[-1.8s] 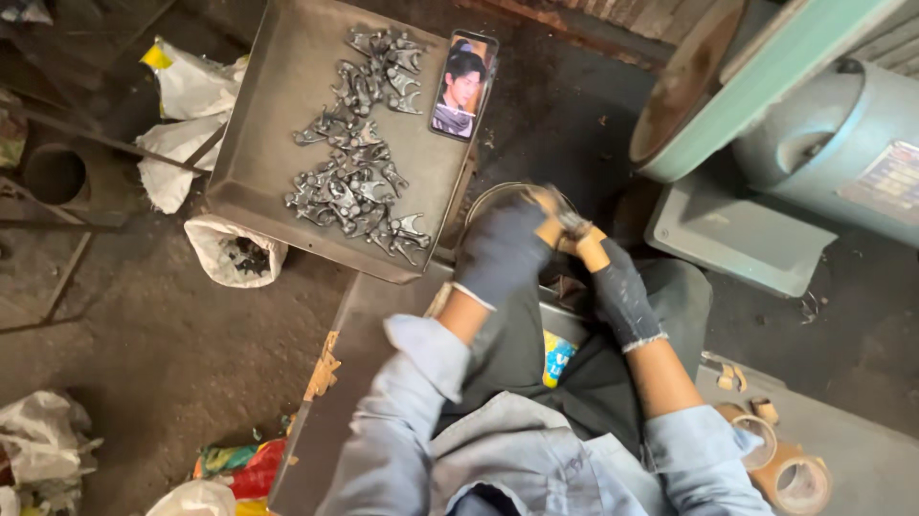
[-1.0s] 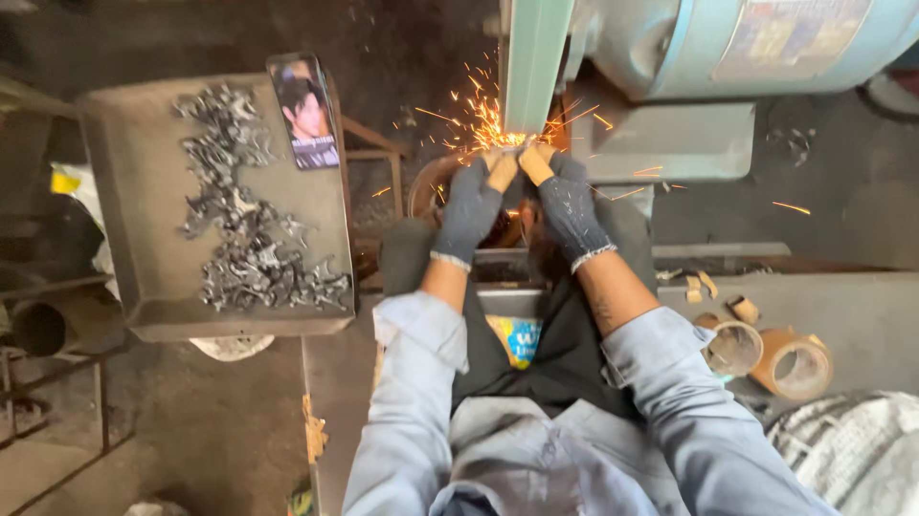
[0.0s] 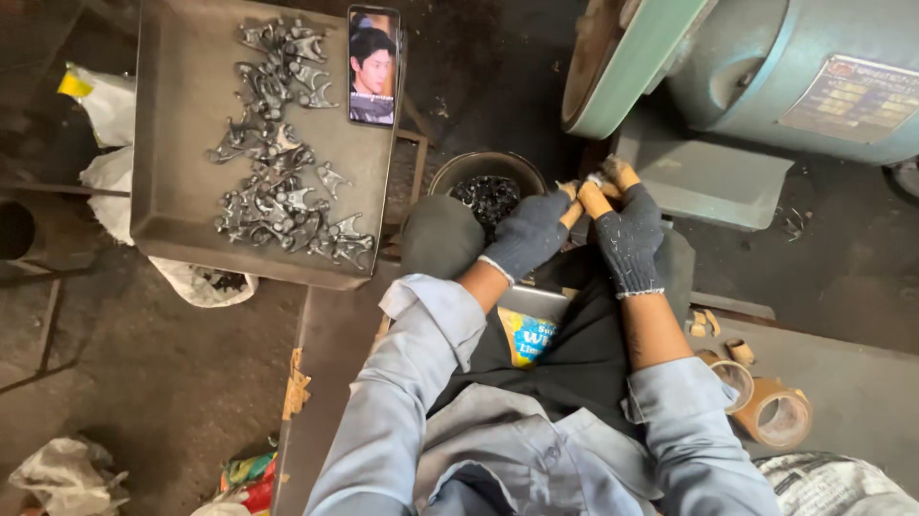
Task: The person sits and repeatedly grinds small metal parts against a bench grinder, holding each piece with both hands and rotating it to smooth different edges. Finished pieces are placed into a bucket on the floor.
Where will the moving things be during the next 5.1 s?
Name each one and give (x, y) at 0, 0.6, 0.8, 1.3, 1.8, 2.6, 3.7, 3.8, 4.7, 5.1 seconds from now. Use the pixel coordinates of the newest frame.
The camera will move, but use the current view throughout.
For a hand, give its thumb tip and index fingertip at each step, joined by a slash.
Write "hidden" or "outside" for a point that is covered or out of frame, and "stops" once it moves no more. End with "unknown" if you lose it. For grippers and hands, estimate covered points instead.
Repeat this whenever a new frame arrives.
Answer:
small forked metal part: (596, 182) (584, 145) (580, 147) (592, 152) (562, 140) (600, 176) (580, 182) (579, 190) (578, 147) (622, 240)
left hand: (579, 206)/(572, 192) (577, 170)/(573, 163) (577, 169)/(570, 166) (571, 171)/(581, 172) (562, 152)/(565, 144) (590, 194)/(600, 165) (571, 209)/(572, 169) (570, 225)/(568, 179) (578, 154)/(580, 147) (611, 249)/(619, 232)
right hand: (587, 188)/(607, 161) (582, 147)/(578, 157) (586, 144)/(572, 151) (582, 158)/(584, 153) (577, 143)/(566, 145) (596, 190)/(596, 175) (568, 216)/(580, 180) (576, 208)/(590, 186) (591, 147)/(574, 156) (631, 246)/(639, 207)

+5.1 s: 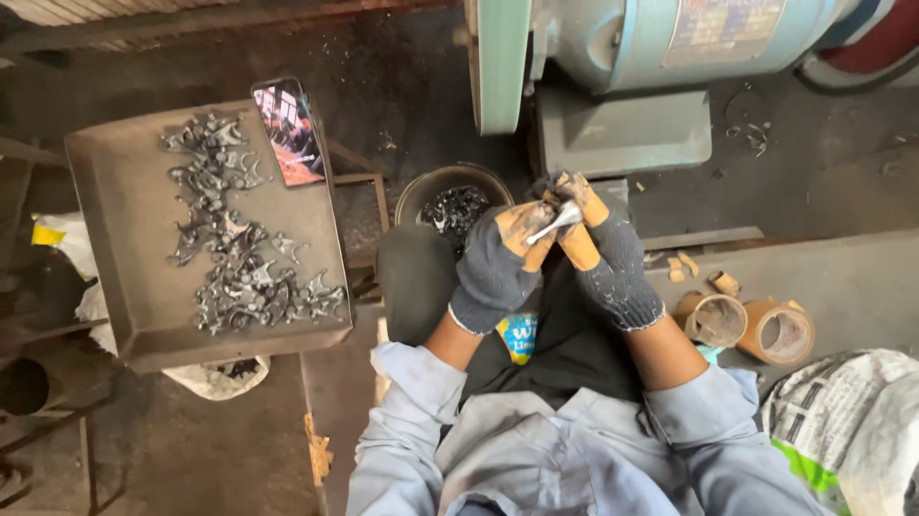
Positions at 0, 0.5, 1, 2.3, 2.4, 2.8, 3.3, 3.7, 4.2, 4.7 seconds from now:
small forked metal part: (556, 221) (570, 246) (540, 259) (505, 154) (498, 152) (509, 172) (493, 159) (528, 137) (478, 237) hidden
small forked metal part: (286, 247) (286, 247) (286, 247) (286, 247) (286, 247) (286, 247) (286, 247) (286, 247) (289, 233) (269, 218)
left hand: (549, 232)/(545, 216) (569, 267)/(569, 248) (545, 283)/(533, 280) (508, 169)/(514, 158) (504, 162)/(514, 160) (525, 223)/(525, 181) (521, 178)/(520, 180) (528, 145)/(542, 154) (313, 224)/(308, 220) (290, 214)/(291, 225)
right hand: (566, 223)/(562, 184) (583, 273)/(583, 224) (537, 303)/(551, 240) (493, 177)/(492, 164) (494, 165)/(498, 169) (506, 182)/(493, 186) (499, 144)/(493, 155) (541, 118)/(532, 129) (492, 231)/(494, 214) (476, 283)/(477, 253)

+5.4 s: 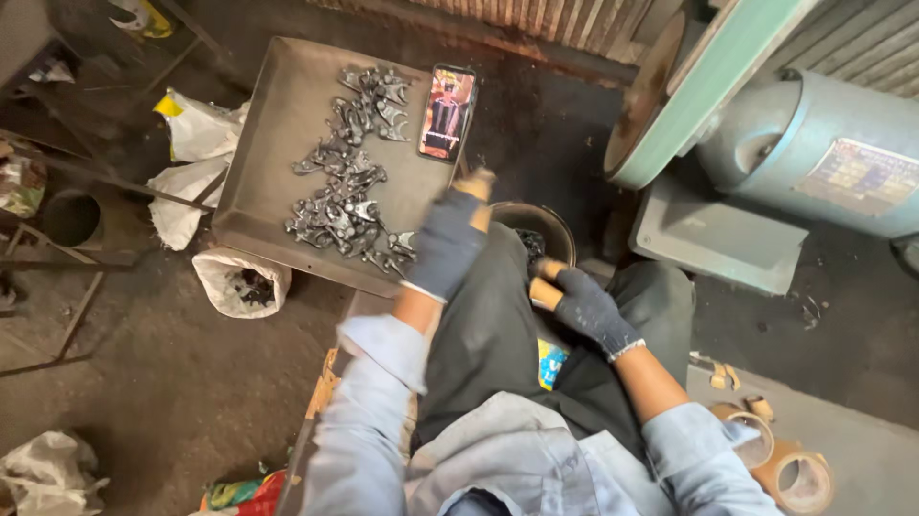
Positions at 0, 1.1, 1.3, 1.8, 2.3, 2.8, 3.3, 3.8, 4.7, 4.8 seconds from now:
small forked metal part: (478, 178) (610, 197) (627, 192) (647, 198) (627, 205) (623, 194) (626, 198) (601, 188) (642, 216) (626, 232)
left hand: (481, 208)/(486, 183) (602, 208)/(598, 208) (617, 204)/(621, 205) (637, 213)/(641, 209) (608, 226)/(609, 213) (615, 211)/(612, 209) (609, 214)/(615, 219) (597, 200)/(602, 196) (626, 231)/(631, 217) (609, 254)/(621, 222)
right hand: (533, 289)/(534, 269) (612, 202)/(595, 200) (632, 207)/(624, 204) (656, 205)/(648, 201) (623, 209)/(620, 203) (623, 200)/(617, 203) (625, 203)/(620, 197) (609, 195)/(601, 206) (640, 237)/(640, 226) (615, 250)/(620, 238)

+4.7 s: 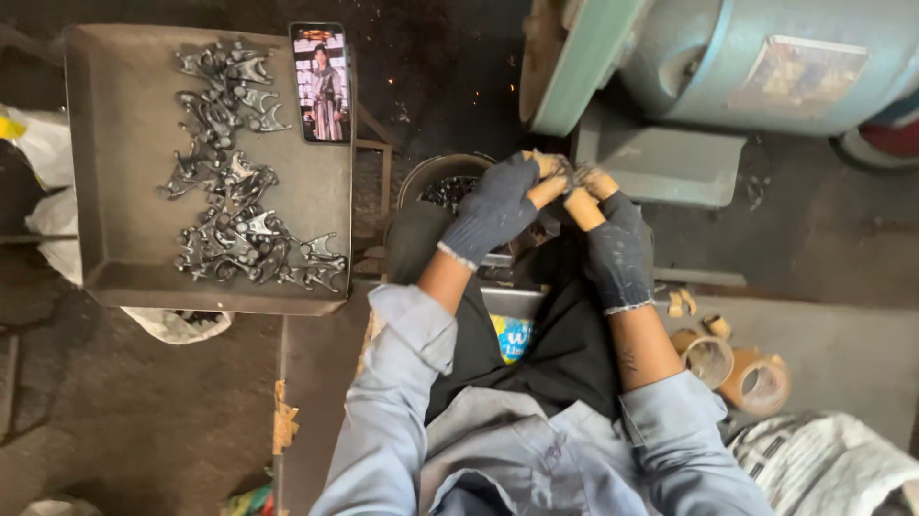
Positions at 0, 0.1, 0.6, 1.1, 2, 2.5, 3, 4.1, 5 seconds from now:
small forked metal part: (569, 172) (555, 192) (552, 158) (562, 186) (557, 221) (556, 177) (544, 162) (569, 140) hidden
small forked metal part: (317, 251) (317, 251) (317, 251) (317, 251) (317, 251) (317, 251) (317, 251) (317, 251) (315, 214)
left hand: (557, 186)/(560, 167) (544, 214)/(550, 174) (560, 187)/(569, 171) (551, 218)/(556, 176) (555, 266)/(534, 205) (560, 215)/(566, 198) (543, 181)/(556, 163) (569, 154)/(582, 161) (332, 221)/(333, 211)
right hand: (572, 194)/(570, 178) (548, 214)/(552, 196) (538, 190)/(538, 158) (546, 222)/(567, 161) (557, 239)/(545, 218) (549, 211)/(545, 164) (531, 182)/(527, 171) (586, 124)/(580, 138) (481, 265)/(486, 233)

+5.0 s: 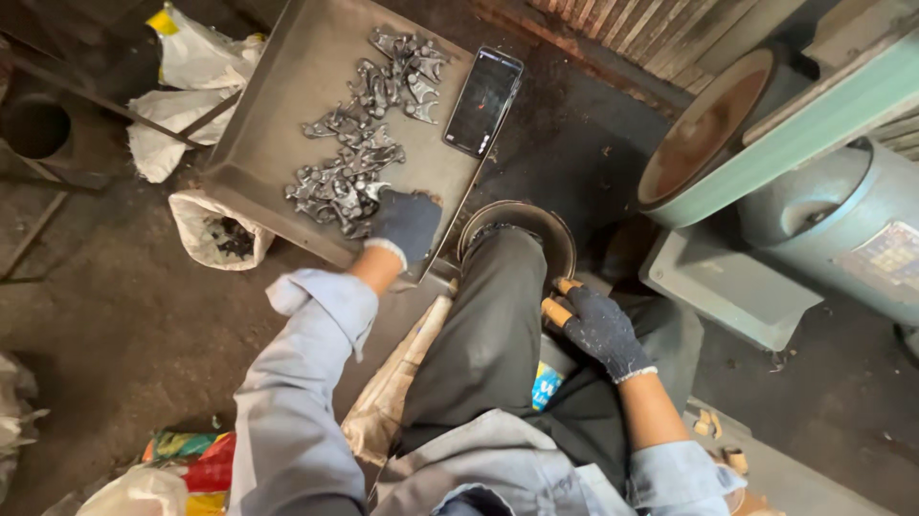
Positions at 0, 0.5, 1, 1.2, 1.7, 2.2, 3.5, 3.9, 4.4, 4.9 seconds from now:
small forked metal part: (425, 201) (540, 243) (640, 245) (645, 223) (665, 236) (685, 238) (651, 227) (654, 226) (643, 222) (652, 257)
left hand: (430, 213)/(432, 205) (535, 256)/(528, 233) (619, 257)/(602, 254) (630, 231)/(617, 230) (645, 239)/(638, 236) (664, 252)/(669, 249) (635, 237)/(628, 223) (626, 239)/(640, 243) (631, 230)/(623, 229) (635, 270)/(639, 251)
right hand: (548, 307)/(560, 282) (563, 293)/(558, 268) (636, 252)/(610, 250) (643, 220)/(620, 216) (662, 244)/(641, 248) (690, 253)/(691, 237) (655, 236)/(635, 224) (640, 225)/(630, 230) (650, 232)/(636, 229) (637, 270)/(634, 265)

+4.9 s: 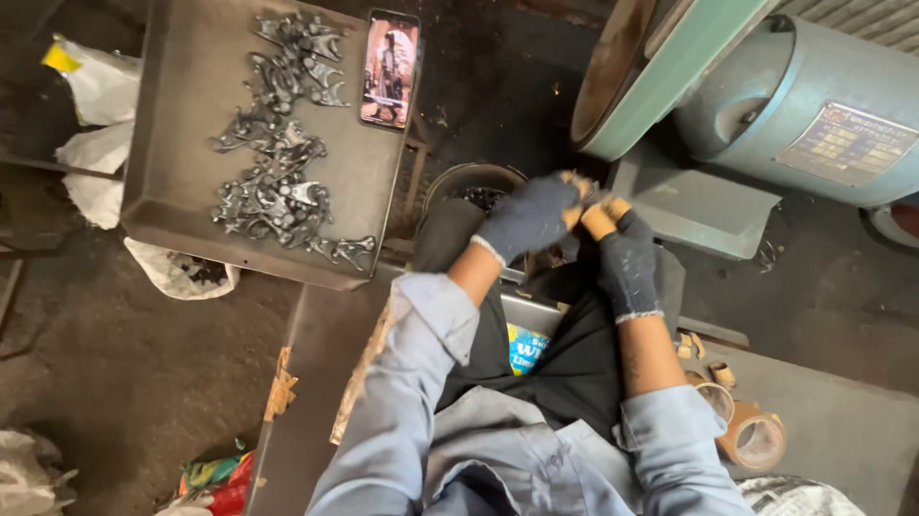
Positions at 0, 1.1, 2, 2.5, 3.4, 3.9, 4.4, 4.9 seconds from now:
small forked metal part: (593, 198) (584, 210) (581, 176) (584, 182) (621, 168) hidden hidden hidden
small forked metal part: hidden hidden hidden hidden hidden (347, 215) (558, 239) (570, 162)
left hand: (586, 212)/(587, 191) (577, 242)/(583, 192) (579, 197)/(587, 187) (583, 217)/(588, 194) (629, 181)/(633, 190) (349, 221)/(350, 203) (557, 247)/(548, 228) (572, 176)/(560, 179)
right hand: (584, 213)/(583, 207) (580, 229)/(582, 205) (572, 185)/(570, 185) (586, 193)/(573, 186) (643, 161)/(624, 168) (518, 263)/(520, 244) (568, 224)/(552, 224) (581, 159)/(559, 161)

